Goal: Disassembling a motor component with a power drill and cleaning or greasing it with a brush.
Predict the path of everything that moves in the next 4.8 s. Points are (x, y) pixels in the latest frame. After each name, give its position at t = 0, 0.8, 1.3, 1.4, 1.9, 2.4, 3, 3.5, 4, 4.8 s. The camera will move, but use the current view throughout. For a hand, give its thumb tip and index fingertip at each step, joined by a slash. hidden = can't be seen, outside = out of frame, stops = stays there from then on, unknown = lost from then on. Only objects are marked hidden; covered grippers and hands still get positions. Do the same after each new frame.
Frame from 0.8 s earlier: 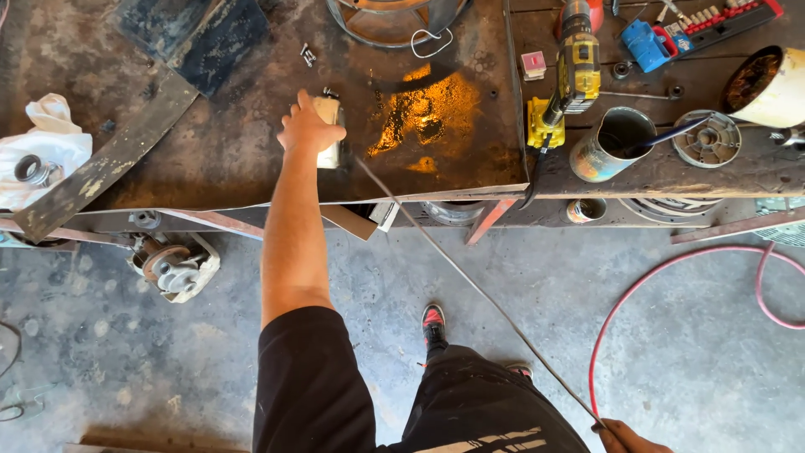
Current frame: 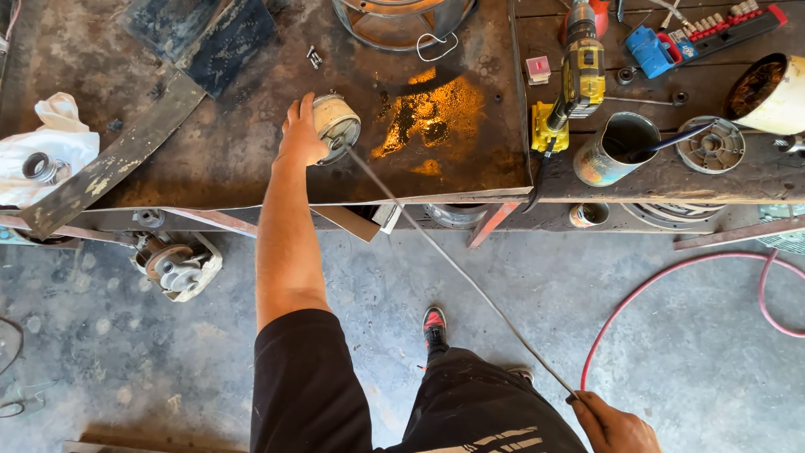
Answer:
long metal air blow gun with red hose: (475, 287) (467, 293) (462, 288) (460, 288) (475, 278) (467, 288) (463, 284) (508, 325) (517, 345) (671, 393)
left hand: (311, 151)/(310, 95) (341, 124)/(312, 93) (340, 127)/(310, 95) (340, 127)/(310, 95) (329, 141)/(310, 96) (325, 157)/(326, 113) (350, 163)/(345, 130) (414, 200)/(385, 201) (424, 230)/(402, 237) (676, 343)/(657, 336)
right hand: (577, 405)/(572, 401) (564, 409)/(564, 400) (564, 406)/(563, 401) (566, 410)/(563, 400) (578, 410)/(568, 413) (576, 419)/(573, 414) (579, 416)/(571, 412) outside/(633, 452) outside outside

